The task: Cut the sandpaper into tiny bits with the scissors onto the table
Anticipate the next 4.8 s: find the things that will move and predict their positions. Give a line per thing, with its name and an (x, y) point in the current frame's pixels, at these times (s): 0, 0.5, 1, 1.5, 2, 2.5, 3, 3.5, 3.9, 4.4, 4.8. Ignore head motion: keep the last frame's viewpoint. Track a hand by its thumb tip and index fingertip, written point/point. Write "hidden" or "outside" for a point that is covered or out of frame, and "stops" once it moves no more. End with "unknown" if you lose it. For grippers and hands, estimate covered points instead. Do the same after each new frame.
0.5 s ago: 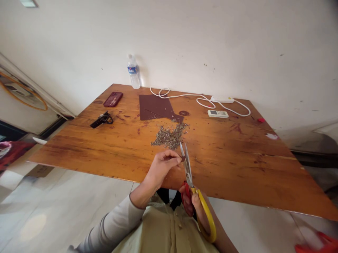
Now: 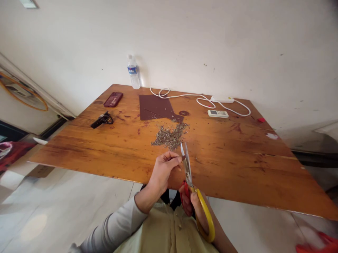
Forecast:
small strip of sandpaper: (182, 159) (180, 158) (179, 159) (179, 158) (178, 158) (179, 157) (179, 157) (182, 159) (182, 157) (178, 150) (178, 151)
left hand: (185, 158)/(179, 161) (182, 157)/(175, 161) (182, 158)/(173, 160) (182, 157)/(173, 160) (182, 156)/(174, 159) (182, 155)/(174, 158) (182, 155)/(175, 158) (185, 158)/(179, 160) (187, 156)/(179, 158) (181, 149)/(173, 154) (182, 149)/(174, 153)

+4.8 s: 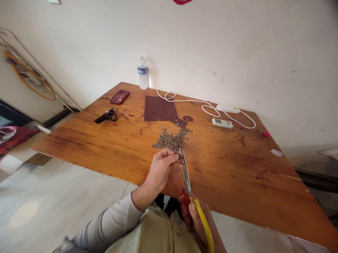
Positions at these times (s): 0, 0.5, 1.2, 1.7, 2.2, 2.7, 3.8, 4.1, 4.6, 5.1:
right hand: (187, 198)/(177, 202) (189, 199)/(180, 209) (187, 197)/(178, 205) (187, 198)/(175, 200) (187, 197)/(178, 205) stops

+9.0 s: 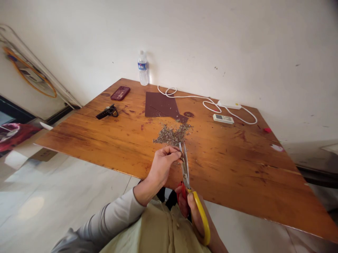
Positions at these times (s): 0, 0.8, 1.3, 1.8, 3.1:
scissors with red and yellow handles: (188, 188) (188, 188) (190, 187) (190, 187) (178, 195)
small strip of sandpaper: (181, 155) (182, 155) (183, 155) (183, 155) (176, 167)
left hand: (184, 154)/(180, 158) (185, 153)/(180, 158) (186, 153)/(181, 156) (187, 153)/(181, 157) (179, 166)/(174, 166)
right hand: (188, 189)/(176, 196) (187, 192)/(176, 195) (191, 189)/(176, 194) (189, 189)/(179, 198) (175, 203)/(170, 207)

